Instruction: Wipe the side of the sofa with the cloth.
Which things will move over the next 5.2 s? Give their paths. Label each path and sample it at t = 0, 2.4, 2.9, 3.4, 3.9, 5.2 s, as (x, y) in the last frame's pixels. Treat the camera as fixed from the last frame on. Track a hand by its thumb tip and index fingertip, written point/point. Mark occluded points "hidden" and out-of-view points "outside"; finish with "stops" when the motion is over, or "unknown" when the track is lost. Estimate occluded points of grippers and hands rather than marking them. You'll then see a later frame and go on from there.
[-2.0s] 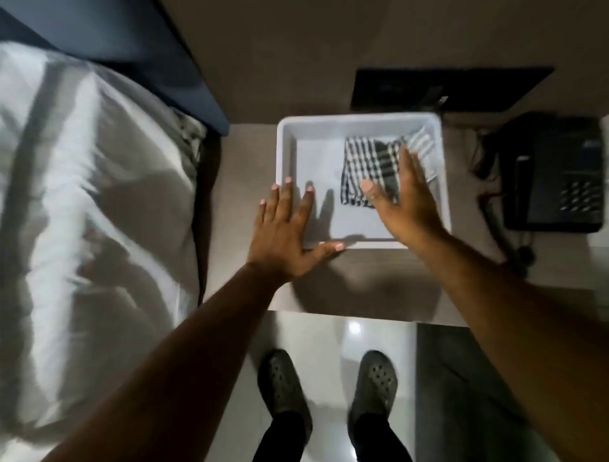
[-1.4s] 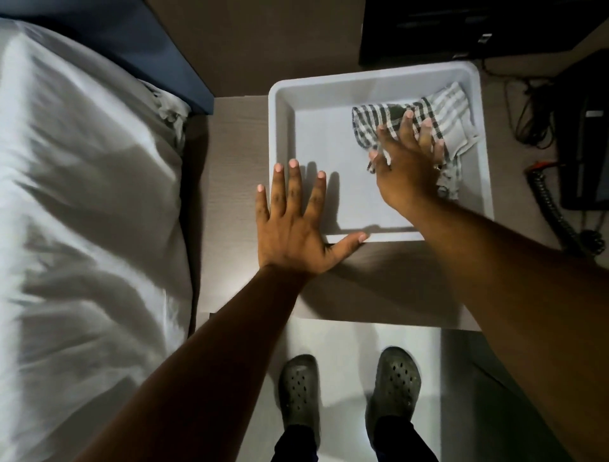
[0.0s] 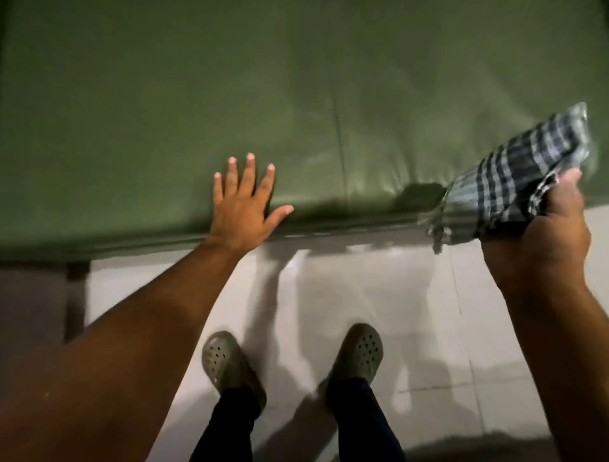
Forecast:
checkered cloth: (509, 178) (572, 214) (543, 215) (553, 211) (593, 207) (445, 227)
right hand: (565, 179)/(535, 165) (573, 207)/(588, 209) (551, 208)/(555, 207) (558, 204)/(561, 205) (606, 200)/outside (431, 216)/(451, 219)

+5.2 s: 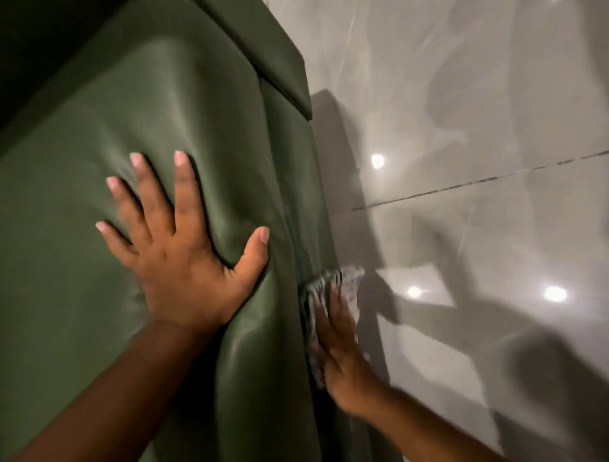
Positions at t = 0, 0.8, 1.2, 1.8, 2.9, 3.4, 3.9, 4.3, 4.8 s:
checkered cloth: (330, 305) (320, 247) (311, 133) (299, 148) (297, 121) (333, 344) outside (330, 319) outside
left hand: (262, 224)/(174, 157) (263, 219)/(174, 155) (263, 219)/(173, 154) (260, 220)/(172, 153) (259, 221)/(169, 157) (269, 381)/(193, 307) outside/(184, 433) outside/(181, 422) (274, 461)/(178, 418)
right hand: (311, 339)/(315, 297) (295, 276)/(294, 241) (312, 140)/(314, 132) (281, 166)/(287, 138) (279, 131)/(288, 106) (313, 368)/(317, 331) outside (309, 341)/(315, 304) outside

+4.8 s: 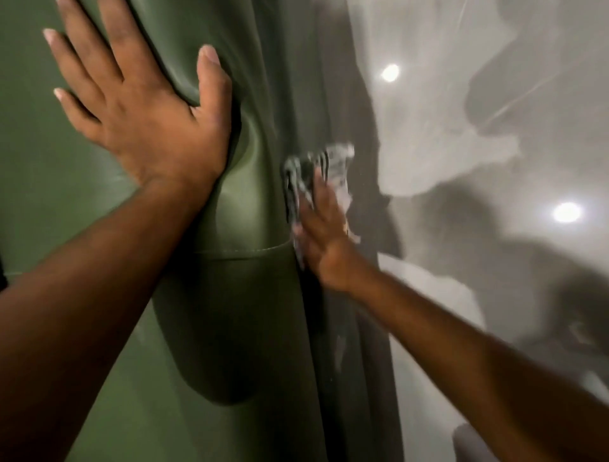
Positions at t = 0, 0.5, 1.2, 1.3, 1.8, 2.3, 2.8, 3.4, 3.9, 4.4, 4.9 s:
checkered cloth: (317, 189) (333, 251) (341, 290) (344, 346) (322, 210) (337, 303) (360, 355) (345, 319) (300, 78) (303, 74) (305, 95)
left hand: (205, 50)/outside (255, 333)/(174, 258) (248, 322)/(184, 247) (242, 318)/(178, 243) (246, 319)/(161, 258) (248, 326)/(160, 264) (251, 327)/(162, 264) (255, 298)/(160, 202) (223, 164)/(111, 51) outside outside
right hand: (295, 222)/(298, 181) (315, 279)/(318, 246) (316, 305)/(326, 268) (323, 378)/(327, 336) (297, 237)/(303, 203) (312, 336)/(317, 300) (350, 372)/(364, 345) (322, 345)/(335, 298) (274, 95)/(283, 53) (273, 92)/(281, 42) (279, 131)/(284, 88)

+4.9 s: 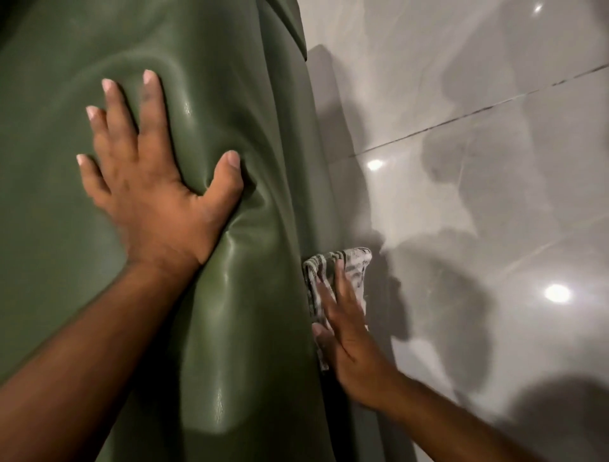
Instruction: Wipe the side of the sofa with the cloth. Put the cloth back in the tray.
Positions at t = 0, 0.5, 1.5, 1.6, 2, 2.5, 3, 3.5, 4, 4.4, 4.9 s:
checkered cloth: (338, 286) (300, 95) (311, 105) (324, 164) (300, 114) (288, 40) (339, 302) hidden hidden hidden hidden
left hand: (231, 151)/(140, 76) (232, 157)/(144, 84) (238, 162)/(151, 95) (239, 161)/(150, 98) (241, 164)/(153, 98) (242, 160)/(155, 99) (241, 166)/(161, 98) unknown
right hand: (313, 324)/(315, 277) (283, 92)/(299, 76) (302, 104)/(314, 97) (314, 169)/(329, 150) (279, 130)/(284, 98) (270, 57)/(278, 43) (317, 306)/(322, 266) unknown

